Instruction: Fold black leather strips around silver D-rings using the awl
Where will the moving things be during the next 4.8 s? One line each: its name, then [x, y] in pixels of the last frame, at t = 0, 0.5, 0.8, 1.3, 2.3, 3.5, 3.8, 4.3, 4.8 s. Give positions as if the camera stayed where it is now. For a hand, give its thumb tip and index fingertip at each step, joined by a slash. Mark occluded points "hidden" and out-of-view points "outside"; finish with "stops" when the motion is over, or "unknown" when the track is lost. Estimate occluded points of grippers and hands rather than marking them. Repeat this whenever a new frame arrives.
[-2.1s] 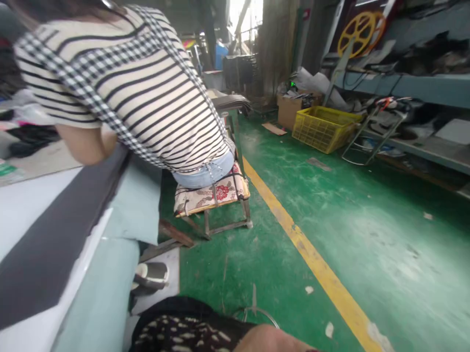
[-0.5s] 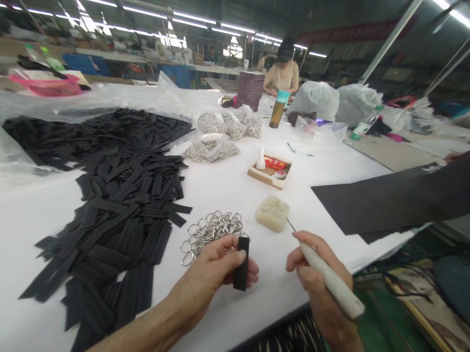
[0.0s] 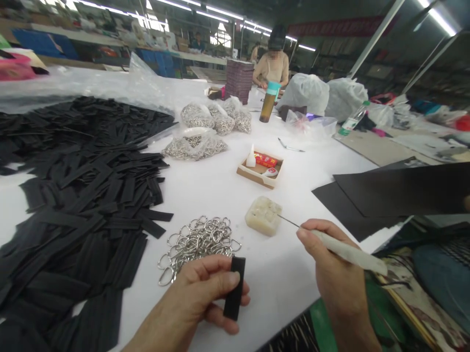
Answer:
white-handled awl: [339, 248] [315, 226] [312, 225] [320, 264] [240, 282] [256, 291] [220, 329] [235, 328] [244, 300]
black leather strip: [234, 288] [229, 277] [230, 279] [191, 239] [191, 262] [209, 286] [198, 281] [201, 282] [212, 270]
silver D-ring: hidden hidden hidden hidden [221, 264] [215, 274] [199, 274] [203, 290] [213, 280]
left hand: [244, 275]/[244, 281] [242, 263]/[230, 269] [242, 265]/[237, 273] [199, 230]/[199, 231] [200, 257]/[202, 257] [214, 285]/[220, 254] [207, 278]/[208, 269] [209, 278]/[204, 280] [220, 282]/[229, 279]
right hand: [299, 229]/[302, 232] [289, 214]/[290, 223] [286, 213]/[288, 223] [288, 238]/[290, 234] [227, 262]/[227, 262] [234, 269]/[232, 263] [220, 306]/[196, 316] [218, 300]/[211, 302] [222, 275]/[229, 277]

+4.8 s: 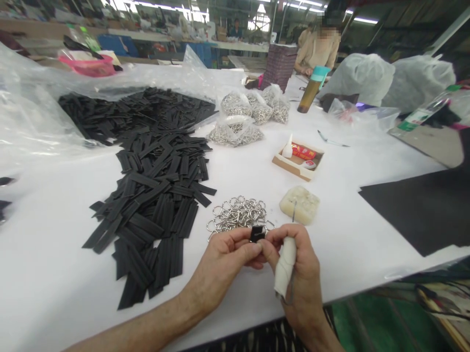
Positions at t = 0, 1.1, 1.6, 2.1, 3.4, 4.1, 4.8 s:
white-handled awl: [286, 262] [286, 257] [285, 254] [282, 253] [315, 261] [388, 228] [367, 202]
black leather strip: [257, 234] [257, 236] [255, 237] [252, 234] [250, 243] [296, 231] [290, 227]
silver D-ring: [258, 242] hidden hidden hidden [251, 250] [297, 238] [291, 232]
left hand: [265, 244]/[271, 244] [260, 243]/[264, 246] [261, 245]/[272, 243] [262, 242]/[264, 249] [260, 240]/[260, 251] [305, 231]/[305, 242] [299, 226]/[299, 238]
right hand: [265, 240]/[273, 242] [265, 237]/[273, 237] [263, 237]/[271, 236] [260, 236]/[268, 236] [282, 238]/[288, 240] [344, 209]/[350, 212] [336, 191]/[335, 206]

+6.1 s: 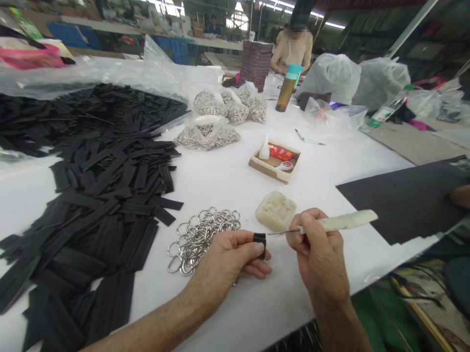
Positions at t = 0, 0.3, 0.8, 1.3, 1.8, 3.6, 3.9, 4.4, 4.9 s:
white-handled awl: [332, 224] [326, 225] [310, 222] [323, 222] [330, 225] [312, 290] [269, 339] [239, 327] outside
black leather strip: [259, 244] [261, 247] [261, 251] [262, 259] [262, 257] hidden hidden hidden hidden
silver D-ring: [261, 252] [263, 254] [262, 258] [263, 266] [264, 265] hidden hidden hidden hidden
black leather strip: hidden hidden hidden hidden hidden outside [124, 282] [205, 276] [195, 295]
silver D-ring: hidden hidden hidden hidden hidden hidden [230, 298] [225, 285] [197, 301]
left hand: [270, 245]/[272, 256] [273, 247]/[274, 258] [270, 251]/[273, 266] [271, 260]/[272, 275] [273, 257]/[275, 273] outside/[0, 298] [130, 285]/[130, 273] [212, 277]/[217, 268] [202, 280]/[210, 268]
right hand: [302, 213]/[305, 230] [297, 215]/[300, 233] [287, 214]/[292, 232] [302, 214]/[309, 235] [306, 216]/[312, 236] [276, 268]/[278, 257] [246, 300]/[240, 297] [240, 302]/[221, 295] [213, 297]/[206, 304]

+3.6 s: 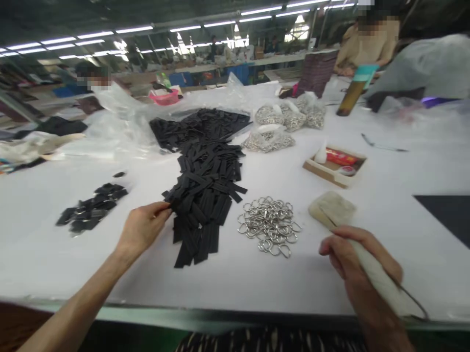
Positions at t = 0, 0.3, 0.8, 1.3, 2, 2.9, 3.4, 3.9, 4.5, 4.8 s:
white-handled awl: [369, 267] [321, 285] [294, 275] [298, 271] [299, 270] [284, 263] [294, 260] [303, 258] [277, 264] [283, 273]
black leather strip: [173, 200] [230, 214] [271, 230] [265, 238] [267, 241] [268, 248] [275, 242] [282, 236] [262, 229] [263, 234]
silver D-ring: hidden [288, 250] [283, 244] [270, 236] [277, 235] [273, 227] [278, 229] [283, 231] [261, 225] [264, 237]
left hand: [172, 211]/[174, 211] [234, 216]/[231, 212] [277, 231]/[279, 229] [272, 228]/[275, 226] [275, 244]/[283, 250] [279, 242]/[282, 228] unknown
right hand: [331, 242]/[334, 235] [302, 255]/[297, 251] [295, 259]/[280, 250] [280, 239]/[277, 237] [286, 244]/[282, 236] [287, 244]/[279, 242] unknown

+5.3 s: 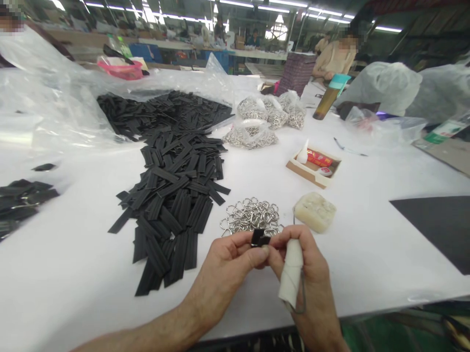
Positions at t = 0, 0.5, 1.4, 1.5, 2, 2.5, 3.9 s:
white-handled awl: [292, 268] [288, 263] [291, 263] [292, 261] [291, 257] [287, 258] [391, 274]
silver D-ring: [261, 243] [262, 248] [263, 257] [264, 257] hidden hidden [258, 253]
left hand: [268, 247]/[271, 254] [266, 243]/[272, 254] [262, 245]/[270, 251] [265, 245]/[274, 245] [266, 245]/[276, 243] [266, 244]/[274, 245] [265, 243]/[267, 252]
right hand: [272, 245]/[278, 248] [269, 245]/[276, 248] [272, 241]/[279, 241] [273, 240]/[280, 241] [268, 238]/[277, 240] [268, 239]/[275, 240] [355, 245]/[347, 249]

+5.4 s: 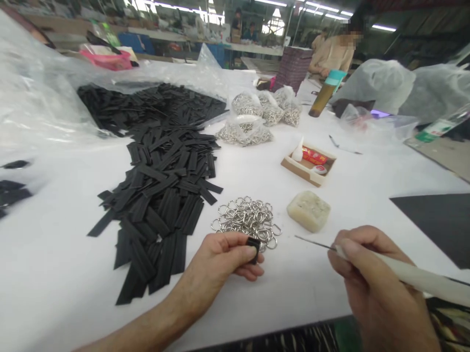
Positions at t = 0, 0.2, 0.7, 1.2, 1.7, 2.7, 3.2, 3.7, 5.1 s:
white-handled awl: [389, 268] [354, 258] [329, 251] [318, 247] [359, 257] hidden hidden hidden [275, 281]
black leather strip: [253, 249] [253, 249] [256, 251] [255, 258] [250, 257] [240, 283] [24, 235] outside outside
left hand: [261, 249]/[264, 257] [260, 250]/[265, 258] [262, 254]/[268, 259] [260, 258]/[265, 270] [261, 256]/[263, 270] [252, 267]/[253, 278] [38, 240]/[44, 225] [157, 259]/[139, 269] [177, 249]/[181, 249]
right hand: [341, 238]/[345, 252] [312, 237]/[318, 255] [294, 236]/[302, 254] [287, 236]/[295, 253] [317, 236]/[324, 251] unknown

